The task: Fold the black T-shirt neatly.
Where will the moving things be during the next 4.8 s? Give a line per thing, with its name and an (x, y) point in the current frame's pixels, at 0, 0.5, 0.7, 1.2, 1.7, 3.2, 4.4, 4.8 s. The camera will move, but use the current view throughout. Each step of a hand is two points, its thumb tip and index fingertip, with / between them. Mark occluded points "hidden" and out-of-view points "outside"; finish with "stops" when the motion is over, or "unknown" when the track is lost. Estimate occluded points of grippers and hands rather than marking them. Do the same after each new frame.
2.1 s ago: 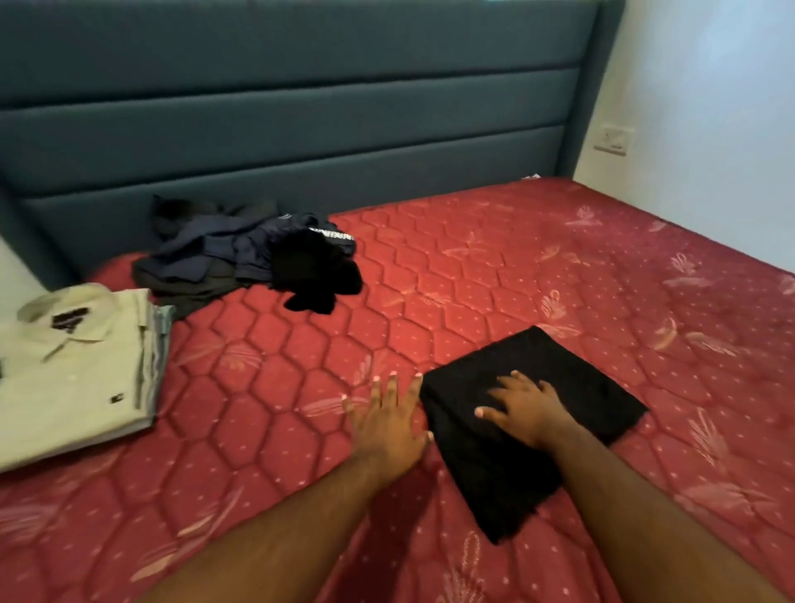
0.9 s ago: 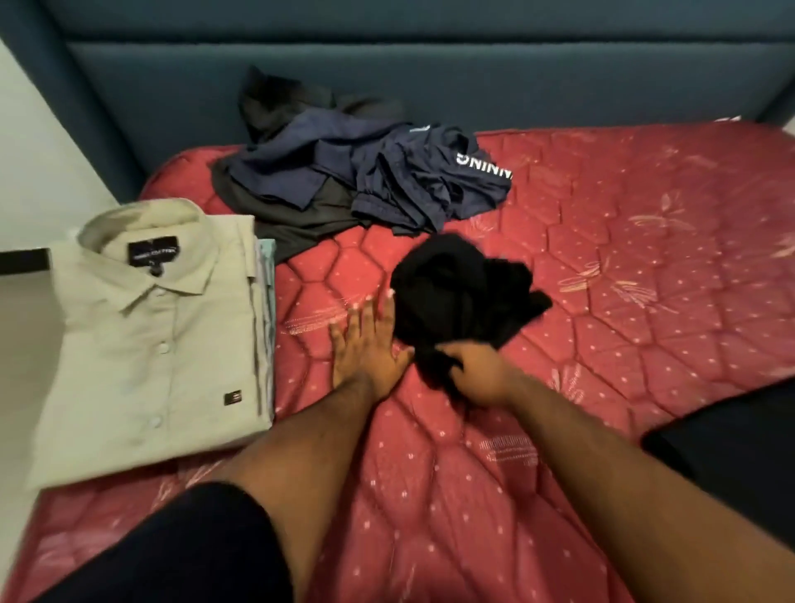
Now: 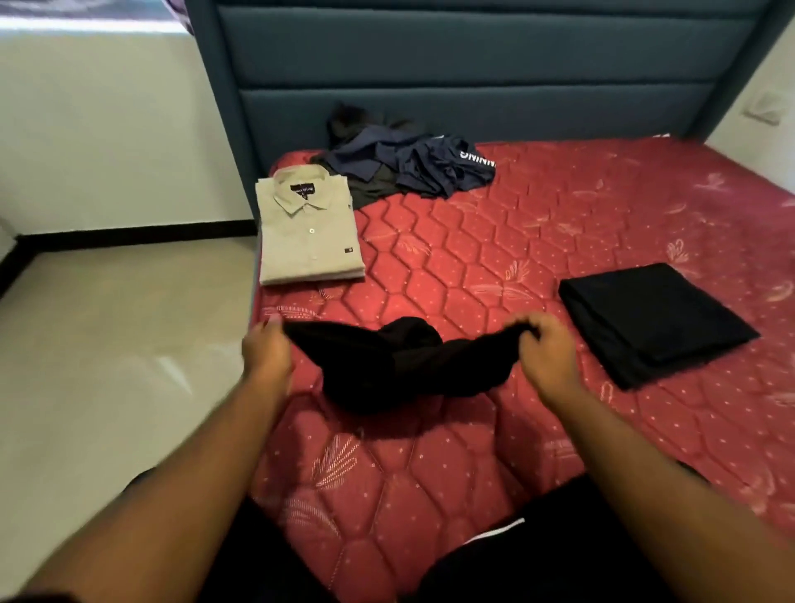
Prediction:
black T-shirt with KodNest logo: (397, 363) (444, 196) (408, 323) (402, 328) (403, 343) (391, 366) (377, 376) (382, 374)
left hand: (279, 314)/(294, 325) (266, 251)/(280, 248) (322, 405)/(333, 417) (345, 404)/(322, 386) (310, 357)/(303, 364) (276, 437)/(281, 438) (281, 461)/(283, 462) (262, 460)/(269, 447)
right hand: (528, 343)/(503, 331) (595, 265)/(572, 271) (527, 414)/(532, 408) (445, 403)/(444, 362) (423, 318)/(432, 325) (297, 411)/(322, 391) (299, 470)/(295, 458) (309, 456)/(302, 447)

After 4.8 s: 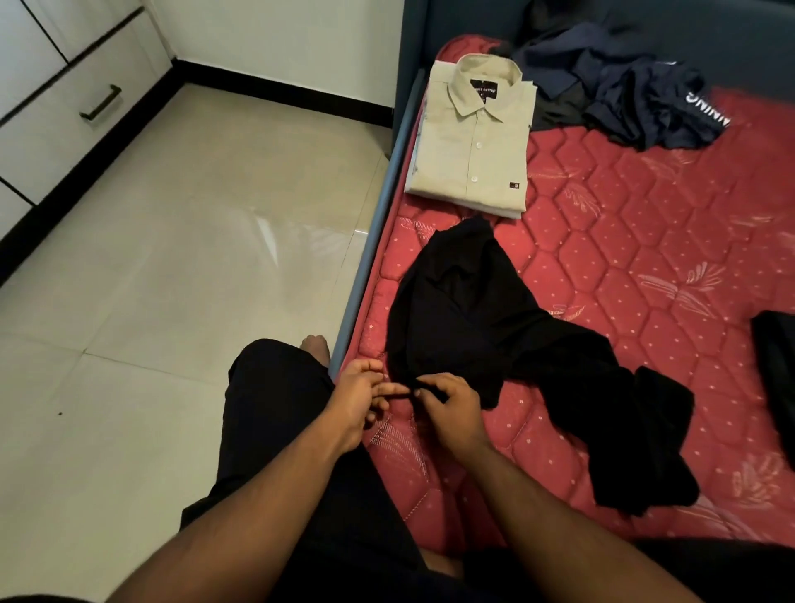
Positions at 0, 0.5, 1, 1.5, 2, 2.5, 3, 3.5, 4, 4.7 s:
black T-shirt with KodNest logo: (528, 346) (575, 362) (578, 273) outside outside outside outside outside (782, 112) outside
left hand: (374, 377)/(383, 368) (420, 286)/(460, 268) (529, 148)/(520, 132) outside unknown
right hand: (417, 392)/(413, 380) (526, 349)/(509, 320) (718, 152)/(763, 103) unknown

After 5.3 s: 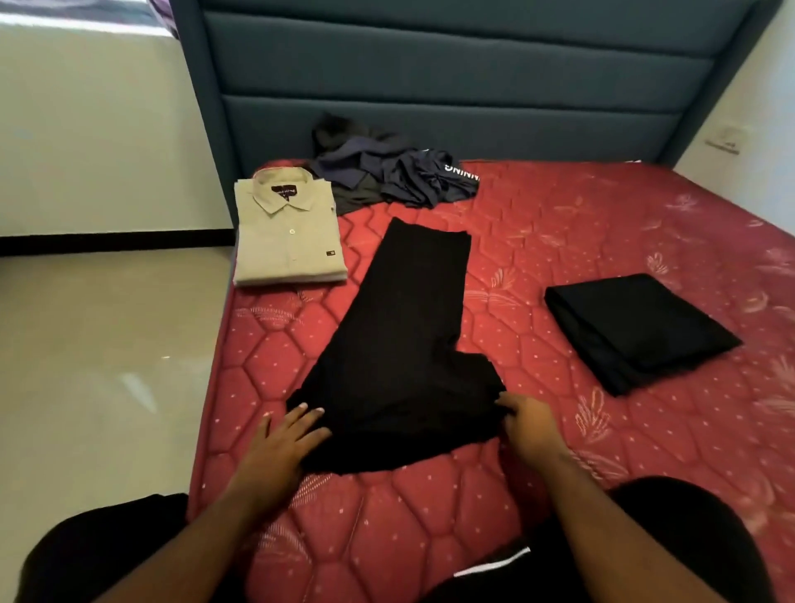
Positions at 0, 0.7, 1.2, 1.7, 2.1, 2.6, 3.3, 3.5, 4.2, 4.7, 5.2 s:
black T-shirt with KodNest logo: (404, 348) (391, 327) (391, 335) (395, 338) (394, 334) (397, 332) (399, 394) (400, 369) (411, 353) (409, 333) (405, 421)
left hand: (287, 494)/(324, 444) (313, 434)/(331, 424) (406, 416)/(400, 434) (362, 485)/(355, 440) (305, 458)/(324, 395) (308, 440)/(330, 407) (319, 468)/(318, 478) (348, 351)/(348, 351) (372, 334)/(362, 314) (339, 379)/(350, 376) (329, 434)/(345, 424)
right hand: (515, 423)/(501, 403) (379, 380)/(357, 366) (420, 349)/(437, 353) (428, 397)/(402, 380) (424, 435)/(405, 365) (417, 440)/(379, 410) (446, 467)/(425, 461) (451, 368)/(437, 355) (447, 301)/(462, 284) (460, 398)/(448, 392) (476, 433)/(482, 445)

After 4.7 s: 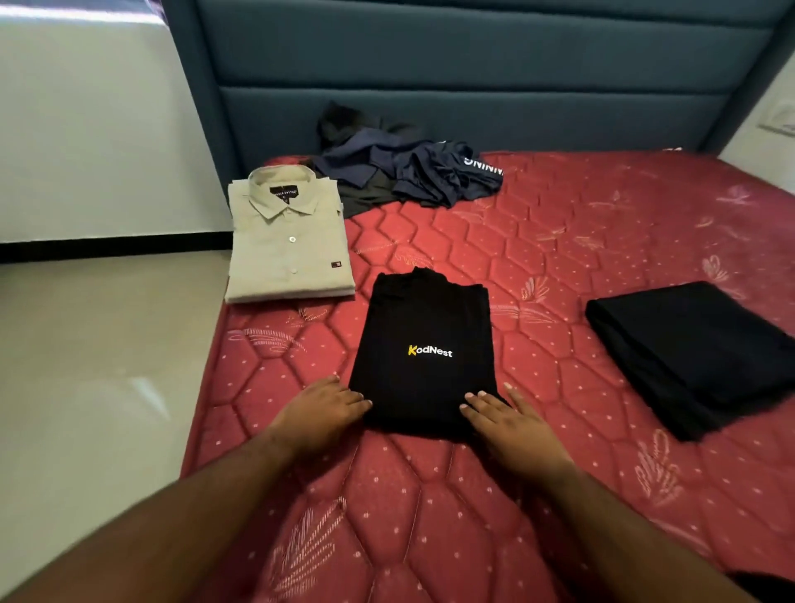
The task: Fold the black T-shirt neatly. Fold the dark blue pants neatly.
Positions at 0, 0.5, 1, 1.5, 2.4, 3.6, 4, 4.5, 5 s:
black T-shirt with KodNest logo: (426, 354) (424, 495) (421, 441) (429, 445) (279, 357) (275, 347) stops
dark blue track pants: (410, 165) (410, 165) (410, 165) (410, 165) (410, 165) (410, 165) (410, 165) (448, 180) (539, 349)
left hand: (344, 421)/(358, 415) (324, 534)/(347, 517) (379, 392)/(375, 358) (390, 420)/(341, 380) (210, 343)/(192, 327) (407, 221)/(400, 196) (394, 205)/(375, 188) (430, 225)/(426, 232) (475, 457)/(449, 384)
right hand: (491, 446)/(475, 434) (523, 522)/(534, 544) (450, 386)/(445, 375) (464, 419)/(502, 378) (332, 323)/(359, 303) (424, 258)/(429, 244) (431, 212)/(430, 184) (457, 231)/(451, 225) (491, 487)/(473, 438)

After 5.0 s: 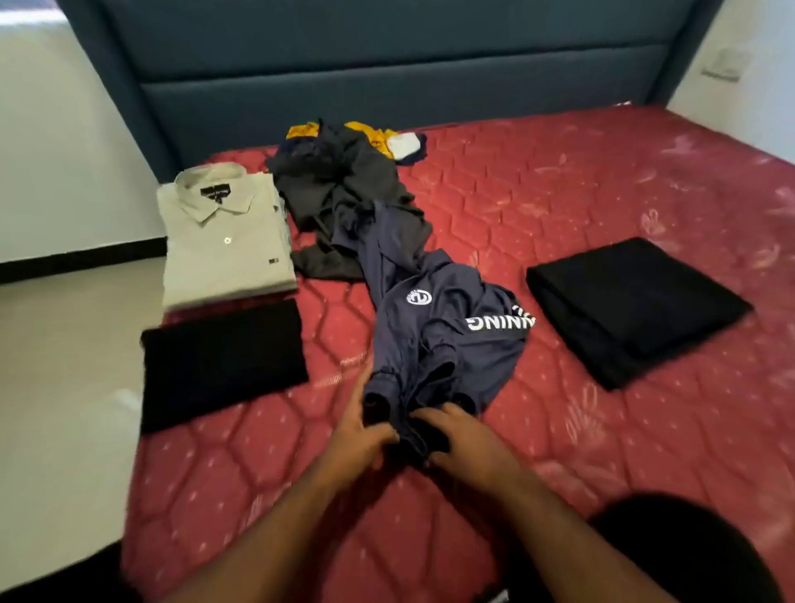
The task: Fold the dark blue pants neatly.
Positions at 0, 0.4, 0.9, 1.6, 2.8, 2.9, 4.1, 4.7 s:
dark blue track pants: (435, 329) (380, 450) (389, 446) (336, 368) (268, 54) (253, 0) outside outside
left hand: (404, 434)/(383, 368) (290, 497)/(260, 444) (322, 483)/(308, 461) (279, 291)/(201, 221) outside outside unknown
right hand: (424, 460)/(410, 415) (488, 458)/(503, 458) (438, 461)/(385, 407) (430, 309)/(398, 296) outside outside unknown

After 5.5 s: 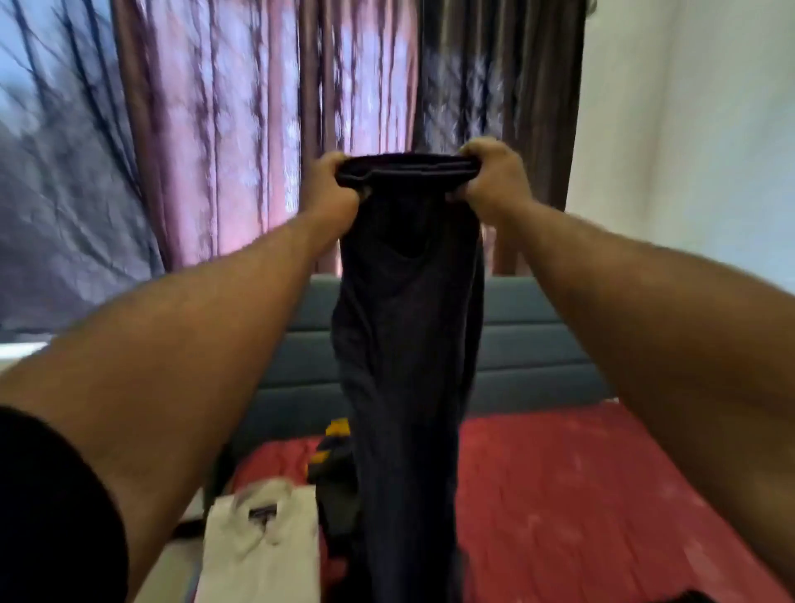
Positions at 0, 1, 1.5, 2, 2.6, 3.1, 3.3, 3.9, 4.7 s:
dark blue track pants: (407, 373) outside outside outside outside outside outside (441, 530) outside
left hand: (366, 195)/(362, 174) outside outside outside outside (380, 600)/outside (371, 502)/(372, 515) (371, 361)/(365, 370) (388, 436)/(363, 413)
right hand: (450, 206)/(451, 175) outside outside outside outside outside/(501, 580) (487, 505)/(495, 469) (565, 377)/(555, 351) (602, 479)/(621, 519)

